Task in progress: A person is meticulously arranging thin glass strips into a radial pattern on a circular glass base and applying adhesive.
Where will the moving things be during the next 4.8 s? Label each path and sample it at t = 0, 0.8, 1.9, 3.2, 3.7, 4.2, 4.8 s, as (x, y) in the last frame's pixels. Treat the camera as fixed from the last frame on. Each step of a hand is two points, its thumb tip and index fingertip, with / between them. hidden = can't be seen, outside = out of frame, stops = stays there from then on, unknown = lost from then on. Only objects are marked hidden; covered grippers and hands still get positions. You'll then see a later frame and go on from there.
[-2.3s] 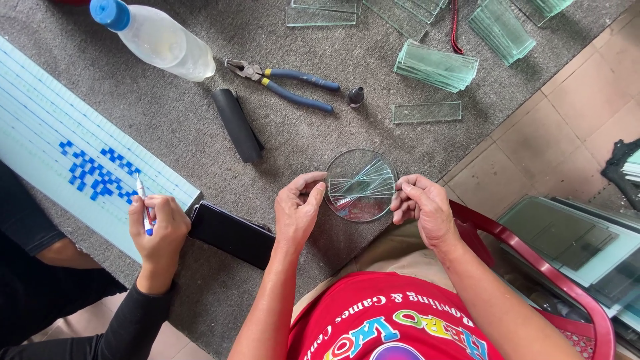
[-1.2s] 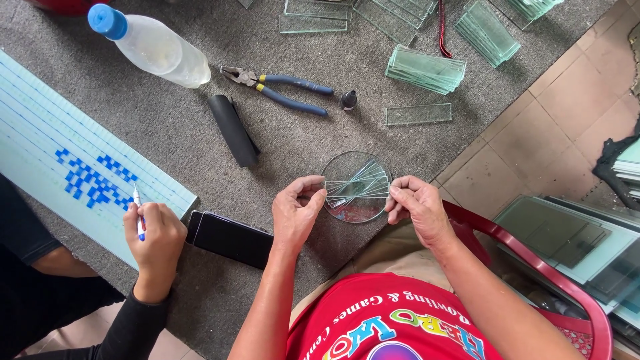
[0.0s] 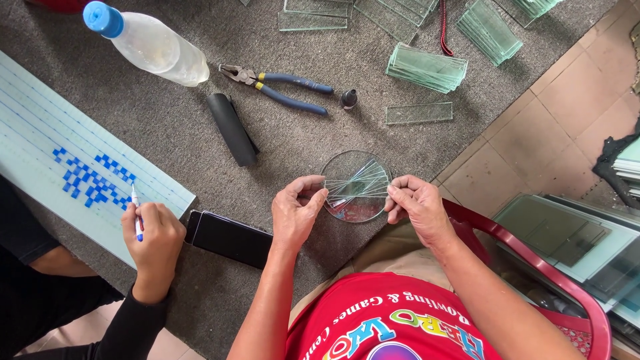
right hand: (389, 187)/(389, 190) (388, 186)/(389, 190) (389, 157)/(381, 166) (390, 188)/(389, 191) stops

